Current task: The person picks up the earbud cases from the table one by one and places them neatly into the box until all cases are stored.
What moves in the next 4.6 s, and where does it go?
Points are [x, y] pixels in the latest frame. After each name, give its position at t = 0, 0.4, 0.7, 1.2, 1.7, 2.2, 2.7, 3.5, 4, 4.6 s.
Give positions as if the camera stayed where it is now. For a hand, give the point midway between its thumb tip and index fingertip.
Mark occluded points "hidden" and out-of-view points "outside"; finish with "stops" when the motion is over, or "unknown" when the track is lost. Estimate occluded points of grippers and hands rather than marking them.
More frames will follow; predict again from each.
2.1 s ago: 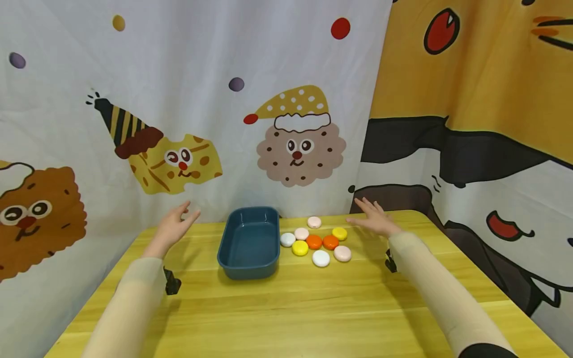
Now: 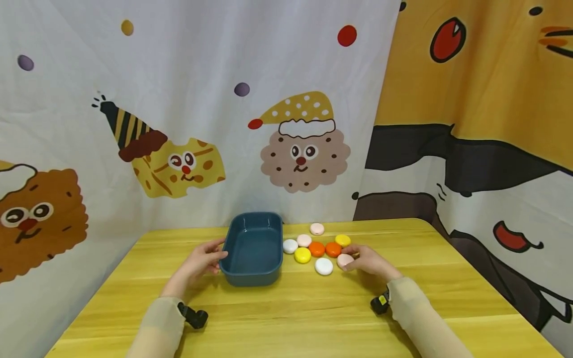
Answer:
round pink earbud case: [346, 261] [346, 261] [346, 261] [346, 261] [348, 258] [353, 249] [353, 245] [337, 233] [330, 226] [318, 219]
right hand: [343, 263] [344, 264] [344, 264] [345, 263] [347, 260] [352, 251] [352, 245] [337, 234] [329, 230] [318, 221]

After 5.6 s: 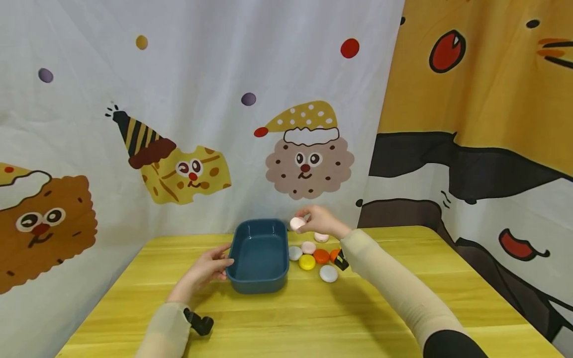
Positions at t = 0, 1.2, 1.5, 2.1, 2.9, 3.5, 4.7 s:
round pink earbud case: [297, 224] [281, 222] [275, 221] [269, 220] [255, 224] [250, 227] [248, 232]
right hand: [297, 227] [279, 224] [274, 223] [269, 223] [254, 226] [248, 228] [248, 235]

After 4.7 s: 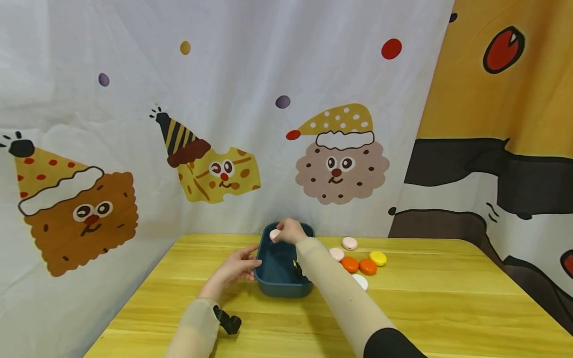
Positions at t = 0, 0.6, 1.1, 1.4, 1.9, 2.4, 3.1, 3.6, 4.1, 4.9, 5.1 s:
round yellow earbud case: [378, 259] [378, 259] [378, 259] [378, 259] [378, 259] [378, 259] [378, 259] [378, 259] [377, 258] [380, 253] [381, 248]
right hand: [275, 237] [276, 239] [277, 234] [284, 222] [316, 220] [354, 226] [378, 254] [379, 259] [378, 261] [380, 256] [381, 250]

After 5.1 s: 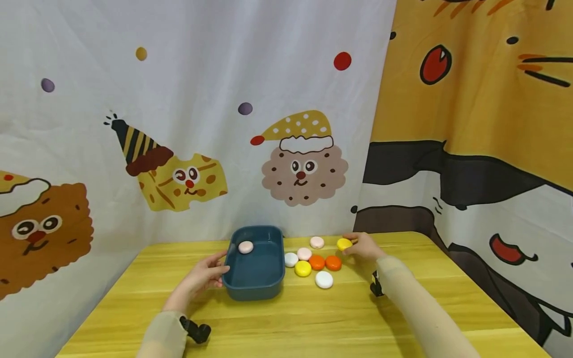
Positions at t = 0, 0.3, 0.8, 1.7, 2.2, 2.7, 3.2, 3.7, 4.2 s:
round yellow earbud case: [345, 244] [342, 239] [336, 236] [333, 230] [328, 226] [326, 222] [325, 223] [317, 221] [309, 217]
right hand: [345, 246] [342, 242] [336, 239] [333, 233] [328, 229] [326, 224] [325, 226] [317, 224] [308, 219]

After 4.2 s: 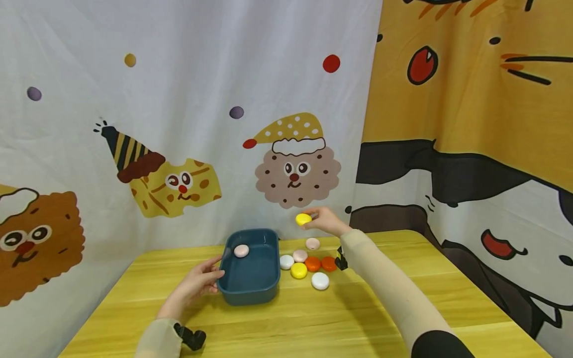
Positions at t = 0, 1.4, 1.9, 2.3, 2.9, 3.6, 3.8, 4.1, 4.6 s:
round yellow earbud case: [304, 219] [270, 222] [264, 224] [257, 226] [249, 231] [240, 238] [239, 241] [238, 244] [239, 248]
right hand: [303, 221] [269, 224] [263, 226] [257, 228] [248, 233] [240, 240] [239, 242] [238, 246] [238, 251]

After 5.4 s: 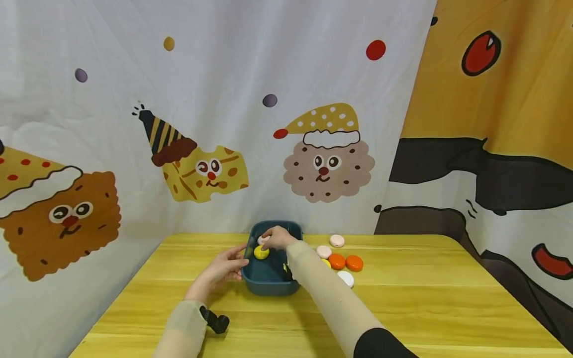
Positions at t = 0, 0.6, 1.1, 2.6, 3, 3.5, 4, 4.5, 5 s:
right hand: [262, 244] [271, 219] [286, 218] [337, 245] [345, 254] [350, 260] [350, 264] [351, 263] [351, 257]

